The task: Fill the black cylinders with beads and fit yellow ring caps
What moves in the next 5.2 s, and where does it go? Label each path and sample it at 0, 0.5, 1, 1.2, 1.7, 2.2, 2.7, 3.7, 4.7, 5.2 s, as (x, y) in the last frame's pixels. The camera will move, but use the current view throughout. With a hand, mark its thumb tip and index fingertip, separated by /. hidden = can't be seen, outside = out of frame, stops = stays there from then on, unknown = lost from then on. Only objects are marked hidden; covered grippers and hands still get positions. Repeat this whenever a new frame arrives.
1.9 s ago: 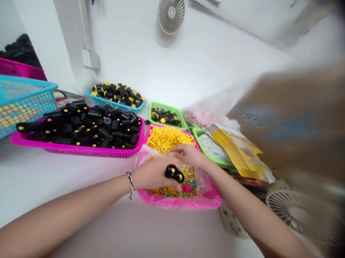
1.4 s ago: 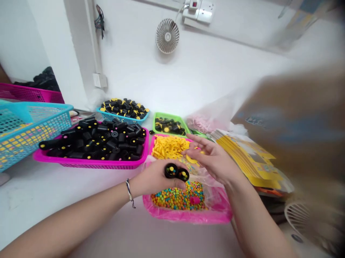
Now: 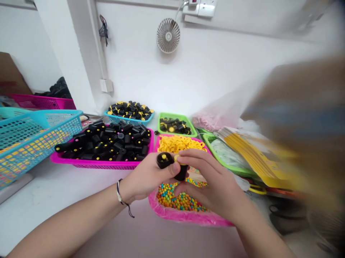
black cylinder: (182, 172) (180, 170) (180, 170) (179, 165) (179, 174) (182, 182) (189, 166) hidden hidden hidden
black cylinder: (164, 161) (162, 159) (161, 158) (159, 157) (161, 163) (164, 169) (165, 164) (186, 209) (169, 171) (169, 180)
yellow ring cap: (179, 158) (180, 156) (179, 157) (180, 153) (179, 164) (182, 173) (189, 156) hidden hidden hidden
yellow ring cap: hidden hidden hidden hidden hidden hidden hidden hidden (178, 168) (169, 172)
left hand: (183, 165)/(185, 169) (181, 164)/(184, 169) (178, 160)/(187, 160) (177, 156)/(188, 160) (184, 174)/(179, 179) (185, 188)/(179, 186) (187, 177)/(187, 174) (202, 236)/(197, 211) (185, 177)/(179, 171) (167, 159)/(175, 155)
right hand: (180, 182)/(176, 161) (180, 174)/(179, 157) (180, 173)/(183, 157) (182, 169)/(196, 156) (182, 178)/(177, 158) (184, 184)/(177, 172) (196, 170)/(189, 154) (174, 158)/(174, 153) (185, 164)/(189, 165) (169, 194)/(166, 167)

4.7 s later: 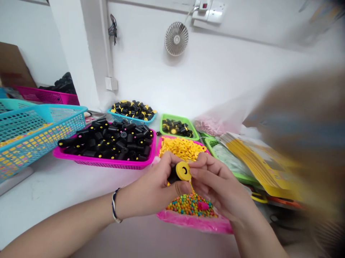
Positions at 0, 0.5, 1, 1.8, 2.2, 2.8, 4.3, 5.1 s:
black cylinder: (175, 174) (174, 183) (179, 185) (186, 193) (182, 186) (183, 185) hidden hidden
yellow ring cap: (183, 171) (175, 175) (179, 171) (189, 183) (182, 175) (183, 172) hidden hidden
left hand: (191, 181)/(184, 174) (173, 162)/(181, 158) (173, 158)/(178, 157) (179, 165)/(185, 155) (178, 162)/(179, 159) (178, 161)/(185, 162) (93, 135)/(92, 129) (198, 167)/(190, 137)
right hand: (192, 168)/(195, 169) (174, 197)/(174, 170) (185, 190)/(188, 170) (190, 194)/(183, 175) (185, 192)/(178, 173) (186, 190)/(180, 168) (194, 171)/(188, 167) (202, 156)/(198, 146)

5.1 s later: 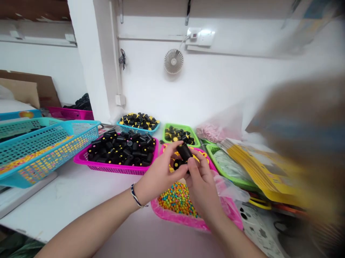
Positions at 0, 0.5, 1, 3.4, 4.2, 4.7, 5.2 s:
small pink scoop: (202, 210) (202, 210) (202, 210) (202, 210) (202, 210) (202, 210) (203, 203)
black cylinder: (184, 152) (182, 155) (185, 178) (193, 186) (185, 180) (185, 187) (182, 182)
black cylinder: (178, 165) (165, 154) (175, 178) (178, 175) (174, 172) (175, 177) (173, 176)
left hand: (188, 168)/(182, 143) (175, 154)/(176, 152) (185, 191)/(189, 173) (187, 182)/(183, 180) (189, 191)/(179, 179) (189, 198)/(181, 182) (186, 190)/(179, 180)
right hand: (192, 159)/(190, 150) (188, 165)/(187, 158) (187, 185)/(185, 175) (193, 193)/(191, 180) unknown

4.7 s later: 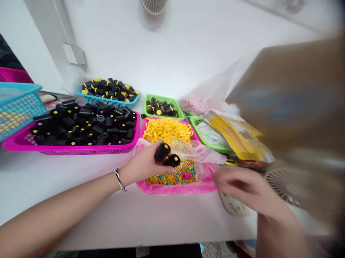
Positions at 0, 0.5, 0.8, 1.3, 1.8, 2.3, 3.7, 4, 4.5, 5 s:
small pink scoop: (187, 176) (187, 170) (184, 172) (182, 166) (179, 158) (174, 154) (179, 171) (179, 171) (189, 170) (185, 167)
black cylinder: (172, 161) (170, 156) (172, 157) (171, 156) (173, 165) (173, 163) (182, 155) (178, 157) (172, 158) (172, 158)
black cylinder: (162, 152) (160, 151) (161, 151) (160, 150) (167, 158) (166, 156) (164, 149) (160, 156) stops
left hand: (177, 171)/(168, 156) (175, 164)/(166, 155) (175, 164)/(168, 154) (175, 163)/(167, 153) (177, 173)/(170, 159) (176, 171)/(171, 156) (171, 157)/(171, 146) (174, 167)/(169, 159) (174, 168)/(168, 157) (174, 166)/(168, 155)
right hand: (204, 181)/(198, 181) (191, 174)/(189, 175) (186, 172)/(183, 176) (175, 173)/(169, 171) (181, 164)/(179, 159) (187, 154)/(173, 156) (183, 161)/(181, 146) (179, 164)/(175, 150) (184, 172)/(186, 176) (185, 170)/(182, 169)

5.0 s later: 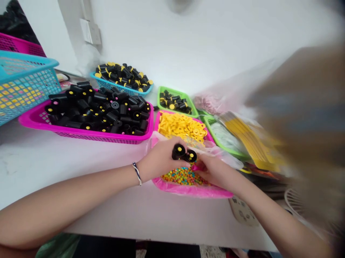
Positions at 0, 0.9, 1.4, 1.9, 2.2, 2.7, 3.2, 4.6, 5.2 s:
small pink scoop: (197, 167) (182, 170) (196, 152) (187, 147) (188, 148) (185, 134) (196, 162) stops
black cylinder: (191, 156) (188, 149) (187, 155) (188, 155) (188, 156) (186, 154) (189, 158) (184, 154) (182, 146)
black cylinder: (178, 152) (177, 149) (180, 153) (181, 153) (180, 153) (179, 153) (179, 155) (172, 151) (169, 143)
yellow ring cap: hidden hidden hidden hidden hidden hidden hidden (188, 153) (185, 143)
left hand: (192, 165)/(186, 152) (191, 159)/(190, 142) (191, 164)/(191, 154) (191, 163)/(189, 149) (191, 163)/(188, 152) (192, 163)/(191, 154) (194, 171)/(193, 154) (191, 165)/(182, 154) (189, 152)/(181, 150)
right hand: (198, 170)/(194, 168) (184, 172)/(181, 167) (197, 157)/(189, 147) (192, 147)/(180, 145) (196, 145)/(181, 145) (186, 135)/(183, 130) (203, 142)/(199, 134) (185, 144)/(183, 146) (182, 159)/(183, 140)

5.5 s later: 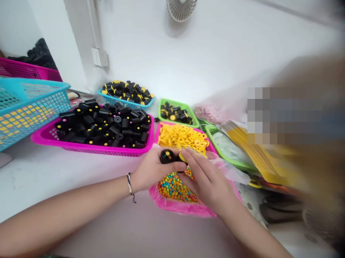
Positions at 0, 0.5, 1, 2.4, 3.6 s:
black cylinder: (181, 159) (186, 164) (184, 167) hidden hidden
black cylinder: (167, 156) (170, 160) (169, 157) (178, 174) (176, 169)
yellow ring cap: (183, 156) (189, 161) (186, 158) hidden hidden
left hand: (187, 165)/(187, 162) (190, 172)/(188, 169) (188, 169)/(189, 166) (197, 197)/(184, 182) (193, 174)/(197, 161)
right hand: (183, 173)/(181, 154) (181, 179)/(187, 153) (186, 181)/(185, 158) (172, 138)/(170, 132) (181, 160)/(175, 155)

